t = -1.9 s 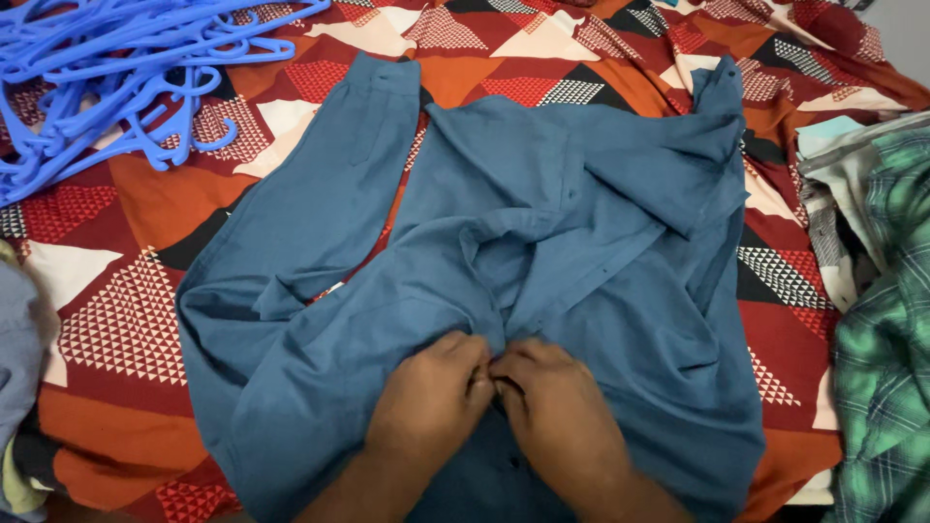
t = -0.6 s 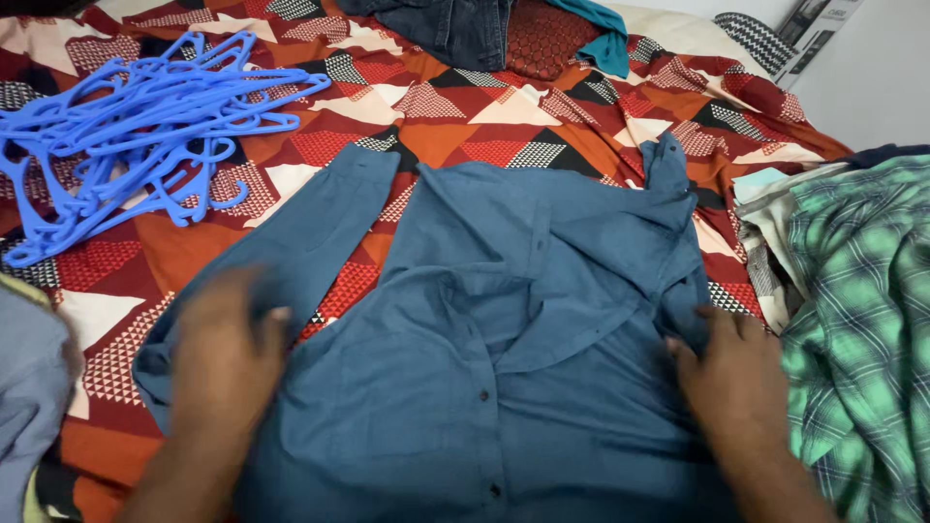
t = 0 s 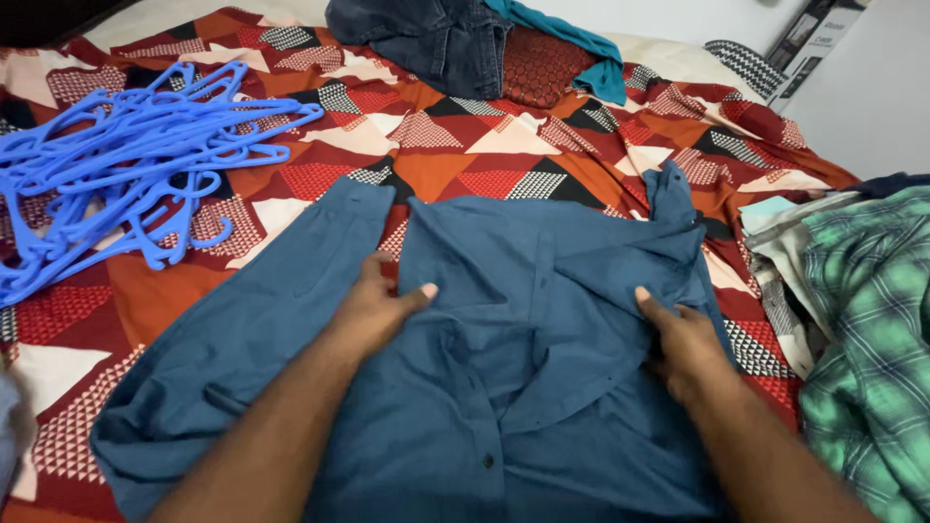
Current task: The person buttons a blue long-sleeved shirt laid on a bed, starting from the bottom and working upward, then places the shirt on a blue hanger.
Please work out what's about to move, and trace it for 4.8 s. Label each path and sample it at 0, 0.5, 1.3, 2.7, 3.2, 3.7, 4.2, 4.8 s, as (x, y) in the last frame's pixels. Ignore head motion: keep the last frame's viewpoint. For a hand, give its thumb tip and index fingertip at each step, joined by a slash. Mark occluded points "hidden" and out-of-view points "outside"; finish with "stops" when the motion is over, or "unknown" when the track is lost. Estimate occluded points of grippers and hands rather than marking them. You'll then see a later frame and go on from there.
left hand: (429, 293)/(389, 264) (330, 252)/(328, 250) (382, 237)/(366, 215) (255, 457)/(226, 433) (476, 444)/(427, 432) (478, 447)/(438, 445) (455, 430)/(450, 410) (478, 444)/(454, 431)
right hand: (640, 295)/(647, 308) (715, 265)/(723, 257) (617, 260)/(631, 259) (697, 478)/(720, 442) (485, 433)/(487, 405) (485, 426)/(491, 422) (508, 425)/(503, 409) (489, 434)/(487, 422)

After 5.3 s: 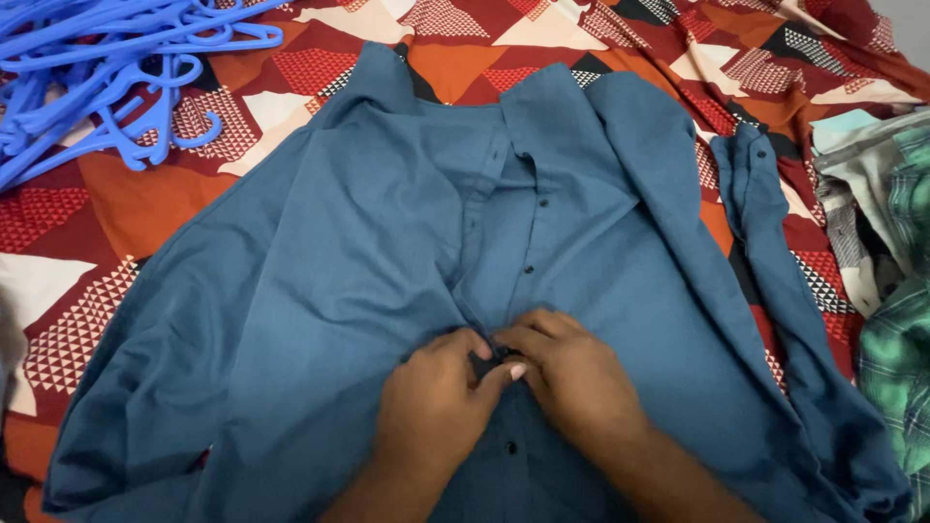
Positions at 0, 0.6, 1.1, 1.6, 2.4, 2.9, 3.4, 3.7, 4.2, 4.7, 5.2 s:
left hand: (512, 369)/(481, 351) (493, 347)/(482, 355) (493, 357)/(481, 359) (487, 360)/(484, 352) (494, 353)/(492, 349) (497, 350)/(496, 354) (496, 352)/(498, 354) (494, 350)/(498, 354) (490, 352)/(502, 354) (502, 365)/(499, 362) (502, 363)/(501, 360)
right hand: (518, 361)/(501, 343) (519, 359)/(516, 349) (518, 361)/(517, 346) (515, 367)/(513, 349) (507, 361)/(517, 352) (511, 366)/(512, 358) (510, 359)/(519, 352) (509, 357)/(516, 352) (515, 360)/(519, 349) (508, 371)/(499, 343) (516, 364)/(516, 355)

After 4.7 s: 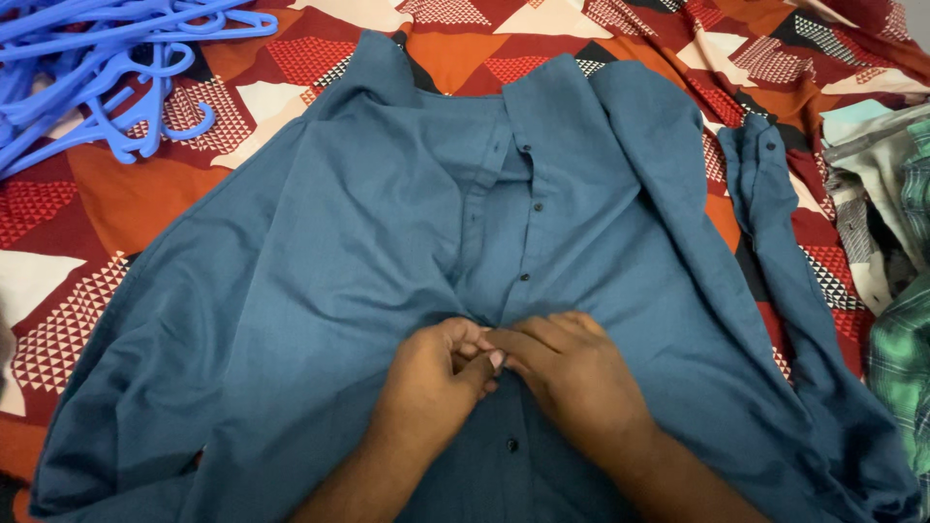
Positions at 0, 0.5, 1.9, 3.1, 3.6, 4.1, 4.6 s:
blue long-sleeved button-up shirt: (497, 309) (498, 310) (485, 311) (486, 332) (496, 327) (491, 334) (491, 335)
left hand: (499, 357)/(496, 355) (499, 356)/(498, 353) (451, 319)/(452, 282) (266, 337)/(224, 297) (468, 346)/(440, 332) (475, 338)/(464, 314) (482, 360)/(459, 367)
right hand: (505, 364)/(496, 335) (513, 356)/(513, 347) (525, 350)/(530, 337) (721, 359)/(751, 330) (522, 364)/(523, 348) (507, 368)/(513, 334) (510, 368)/(513, 358)

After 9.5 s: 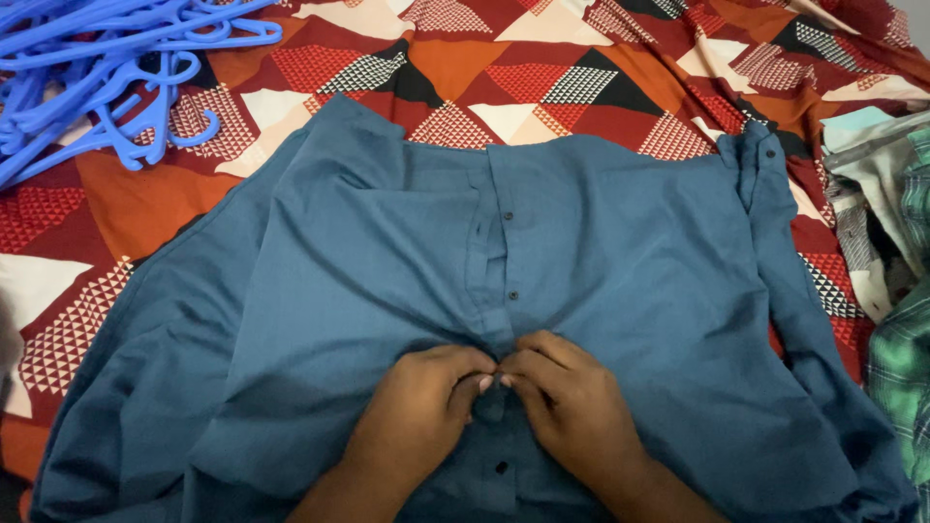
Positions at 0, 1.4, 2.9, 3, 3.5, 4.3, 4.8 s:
blue long-sleeved button-up shirt: (493, 344) (488, 336) (487, 388) (488, 385) stops
left hand: (488, 375)/(492, 368) (340, 290)/(295, 223) (514, 376)/(470, 352) (514, 389)/(463, 360) (477, 347)/(455, 355) (491, 373)/(479, 372) (481, 371)/(474, 365)
right hand: (509, 375)/(508, 367) (628, 315)/(669, 262) (531, 360)/(524, 343) (515, 373)/(508, 355) (508, 376)/(516, 368) (521, 368)/(520, 360) (503, 381)/(505, 356)

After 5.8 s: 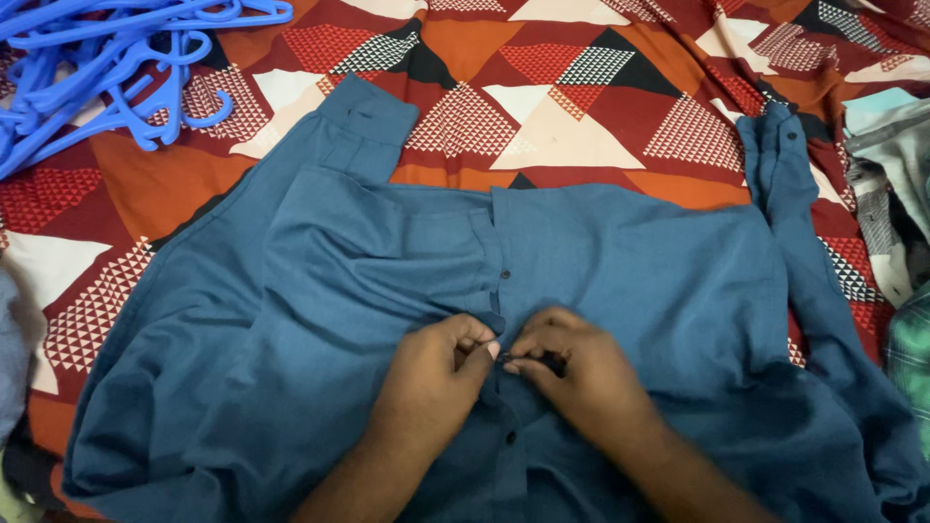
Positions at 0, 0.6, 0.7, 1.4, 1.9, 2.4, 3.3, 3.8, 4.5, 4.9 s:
left hand: (493, 348)/(494, 349) (495, 343)/(490, 347) (494, 340)/(490, 345) (494, 344)/(495, 348) (496, 349)/(498, 352) (505, 369)/(496, 360) (502, 359)/(490, 347) (504, 360)/(500, 347) (494, 369)/(491, 355) (490, 359)/(494, 352)
right hand: (512, 370)/(513, 357) (510, 353)/(516, 346) (508, 353)/(516, 346) (511, 366)/(508, 353) (511, 362)/(509, 354) (506, 366)/(498, 327) (508, 363)/(512, 348) (511, 357)/(515, 344) (507, 365)/(507, 354) (503, 364)/(511, 346)

